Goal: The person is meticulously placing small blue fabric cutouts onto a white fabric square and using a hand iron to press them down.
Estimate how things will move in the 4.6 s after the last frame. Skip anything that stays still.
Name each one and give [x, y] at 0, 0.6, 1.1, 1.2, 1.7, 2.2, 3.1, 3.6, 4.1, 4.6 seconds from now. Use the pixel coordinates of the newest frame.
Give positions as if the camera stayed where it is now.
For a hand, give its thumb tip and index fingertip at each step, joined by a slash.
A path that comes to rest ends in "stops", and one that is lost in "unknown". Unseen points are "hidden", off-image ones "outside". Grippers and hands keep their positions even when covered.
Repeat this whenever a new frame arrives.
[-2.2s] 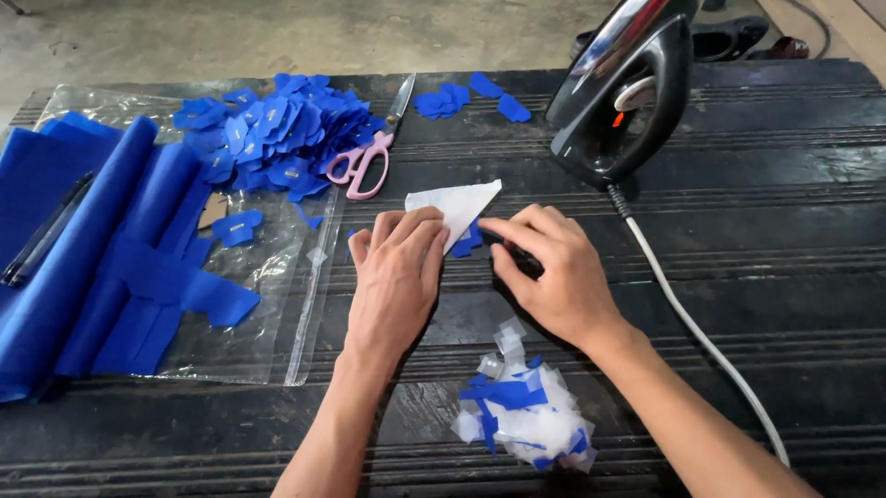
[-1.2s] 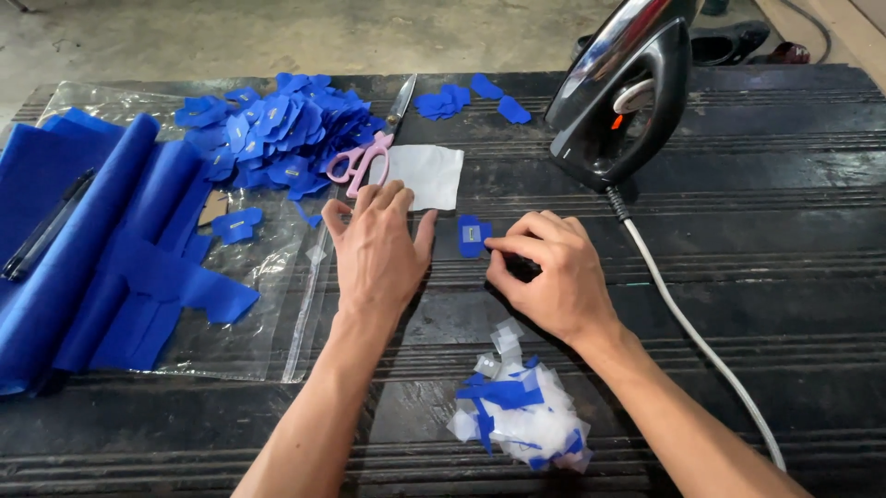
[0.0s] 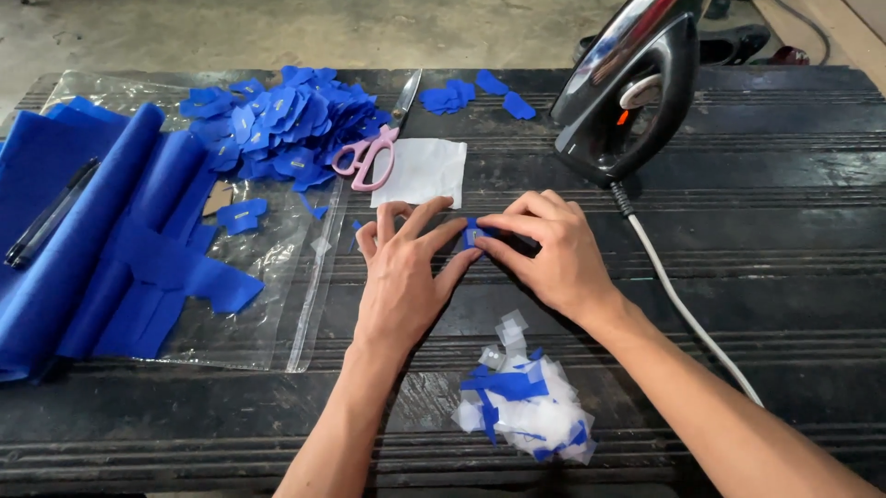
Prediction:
small blue fabric cutout: [472, 235] [473, 236] [477, 239] [479, 237] [479, 237] [479, 239] [480, 237] [477, 239] [485, 239] [496, 231]
small clear transfer film: [473, 237] [474, 237] [490, 239] [500, 240] [497, 316] stops
left hand: [478, 253]/[465, 227] [476, 254]/[465, 227] [479, 256]/[466, 226] [479, 255]/[467, 225] [478, 255]/[467, 225] [478, 256]/[469, 225] [479, 257]/[468, 225] [476, 256]/[473, 235] [477, 250]/[485, 232] [499, 260]/[479, 187]
right hand: [480, 237]/[479, 223] [479, 238]/[481, 228] [491, 231]/[498, 233] [501, 233]/[509, 236] [504, 240]/[490, 231] [500, 228]/[472, 216] [506, 220]/[488, 205] [486, 237]/[485, 228] [494, 219]/[481, 200] [493, 231]/[499, 197]

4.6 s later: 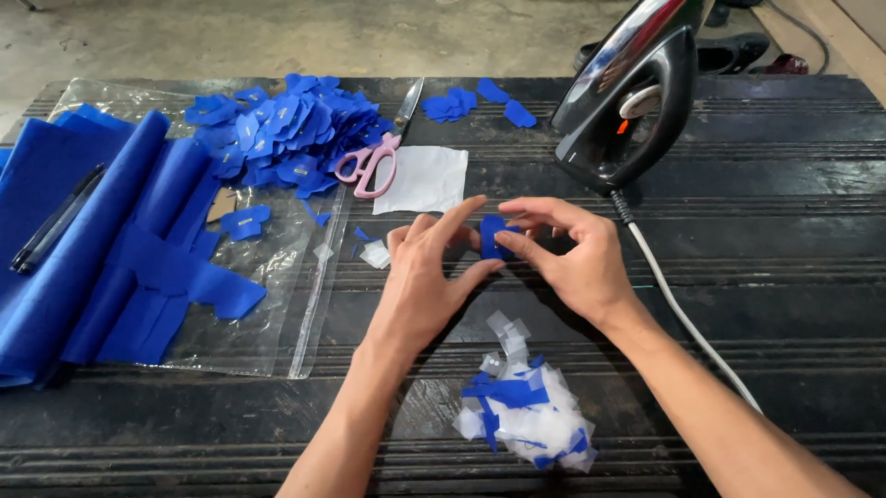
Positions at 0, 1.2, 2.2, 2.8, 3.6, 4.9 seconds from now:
small blue fabric cutout: [519, 113] [519, 113] [519, 113] [519, 113] [519, 113] [508, 191]
left hand: [500, 267]/[481, 195] [494, 253]/[476, 193] [487, 241]/[464, 190] [483, 235]/[460, 197] [382, 152]/[378, 130] [483, 233]/[511, 185]
right hand: [494, 239]/[500, 205] [494, 241]/[497, 206] [493, 244]/[497, 217] [497, 232]/[498, 222] [516, 227]/[501, 221] [531, 225]/[516, 207]

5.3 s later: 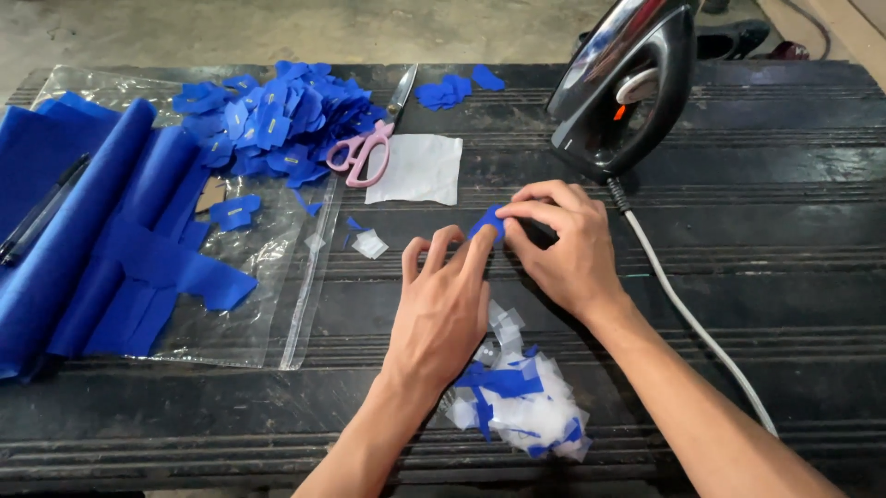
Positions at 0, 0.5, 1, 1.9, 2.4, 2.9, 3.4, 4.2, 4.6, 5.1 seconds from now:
small clear transfer film: hidden hidden [364, 225] [487, 200] [506, 204] [492, 214] [494, 212] [490, 209] [489, 215] [479, 227]
left hand: [465, 279]/[494, 234] [387, 240]/[390, 219] [360, 222]/[355, 228] [477, 202]/[483, 187] [481, 199]/[485, 198] [486, 206]/[497, 197] [486, 205]/[497, 196] [482, 211]/[482, 208] [470, 215]/[471, 199] [477, 251]/[477, 218]
right hand: [509, 223]/[500, 220] [491, 224]/[487, 215] [487, 232]/[488, 220] [495, 214]/[491, 205] [513, 204]/[517, 205] [497, 216]/[502, 218] [491, 220]/[492, 198] [489, 217]/[491, 213] [490, 230]/[492, 217] [485, 241]/[485, 226]

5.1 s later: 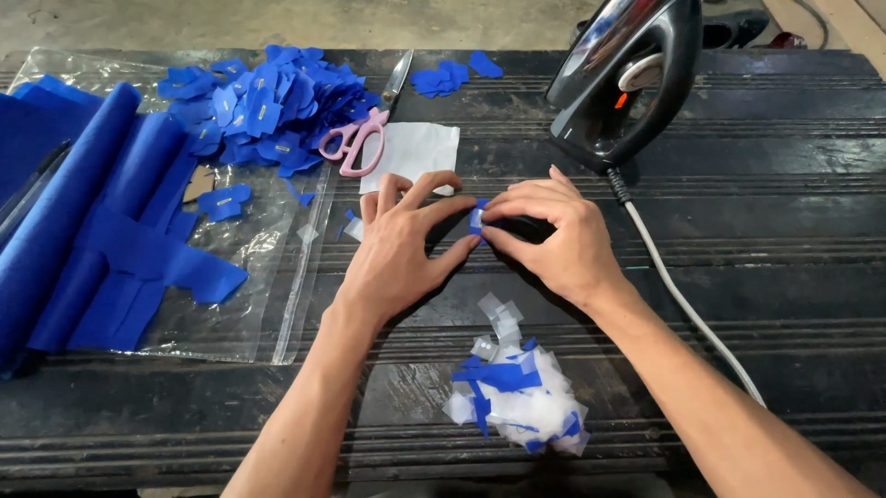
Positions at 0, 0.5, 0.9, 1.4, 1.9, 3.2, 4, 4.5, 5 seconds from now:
left hand: [474, 243]/[474, 209] [473, 244]/[475, 208] [473, 242]/[472, 206] [472, 243]/[474, 207] [472, 242]/[475, 207] [472, 242]/[473, 208] [474, 242]/[473, 205] [425, 207]/[426, 172] [421, 201]/[421, 198]

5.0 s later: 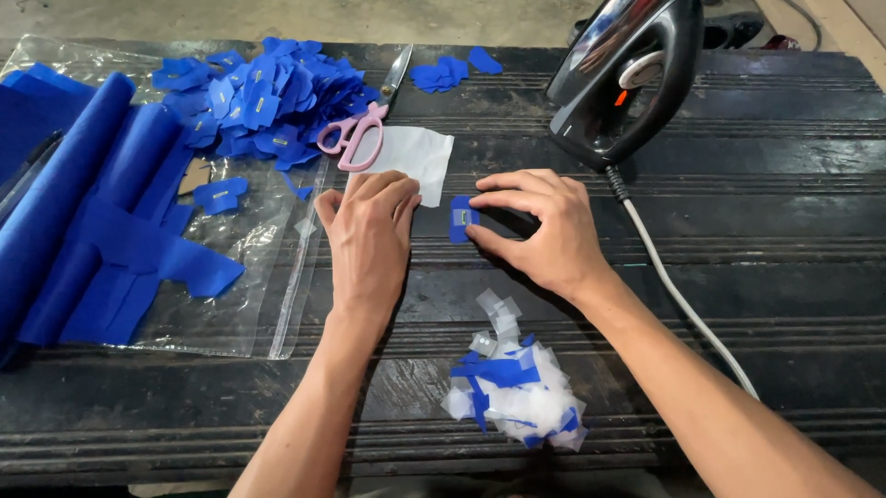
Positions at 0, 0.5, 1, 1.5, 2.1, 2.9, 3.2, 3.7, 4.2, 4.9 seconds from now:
white fabric square: [408, 162] [407, 161] [434, 143] [458, 186] [466, 210] stops
black and chrome iron: [626, 75] [626, 75] [626, 75] [626, 75] [626, 75] [624, 57] [567, 91] [572, 214] [579, 246] [586, 236]
left hand: [420, 195]/[421, 192] [415, 191]/[427, 189] [433, 186]/[448, 163] [434, 203]/[438, 192] [433, 207]/[428, 211] [421, 211]/[423, 205] stops
right hand: [468, 229]/[475, 205] [482, 213]/[488, 184] [497, 188]/[485, 138] [512, 180]/[491, 180] [551, 165]/[525, 170] [657, 61]/[661, 67] [582, 42]/[601, 71] [542, 163]/[589, 176] [539, 212]/[610, 220] [552, 214]/[602, 185]

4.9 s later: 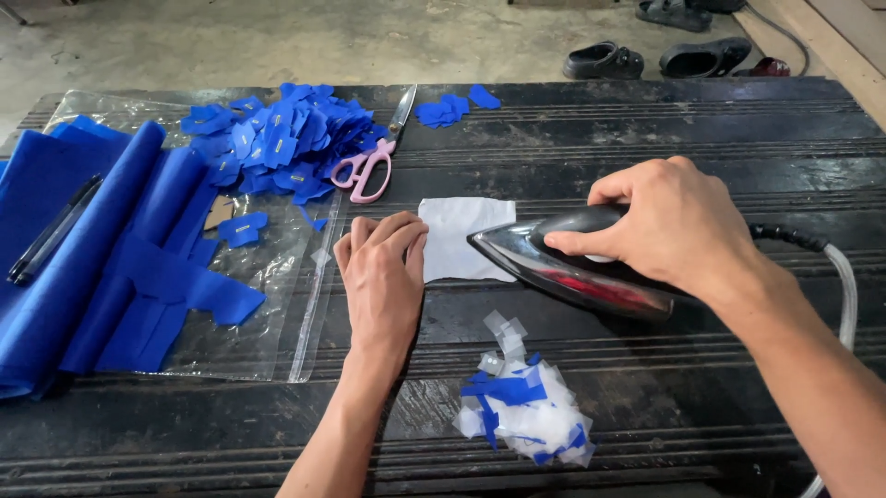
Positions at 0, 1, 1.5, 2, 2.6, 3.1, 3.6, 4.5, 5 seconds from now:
white fabric square: [462, 238] [462, 238] [462, 238] [462, 238] [474, 235] [473, 227] [469, 222] [442, 209] [420, 186]
black and chrome iron: [581, 259] [576, 258] [599, 146] [596, 90] [608, 97] stops
small blue fabric cutout: hidden hidden hidden hidden hidden hidden [475, 251] [488, 237] [488, 242]
left hand: [426, 237]/[429, 232] [427, 236]/[431, 232] [423, 235]/[429, 236] [422, 235]/[429, 235] [508, 296]/[482, 236] [480, 262]/[481, 252] [462, 240]/[465, 244] [449, 239]/[454, 230] [442, 253]/[434, 222]
right hand: [549, 239]/[595, 210] [543, 235]/[593, 228] [609, 104]/[629, 137] [636, 79]/[637, 104] [649, 88]/[643, 107] [558, 204]/[565, 199] [498, 247]/[489, 242] [497, 245]/[499, 246] [501, 247]/[497, 251]

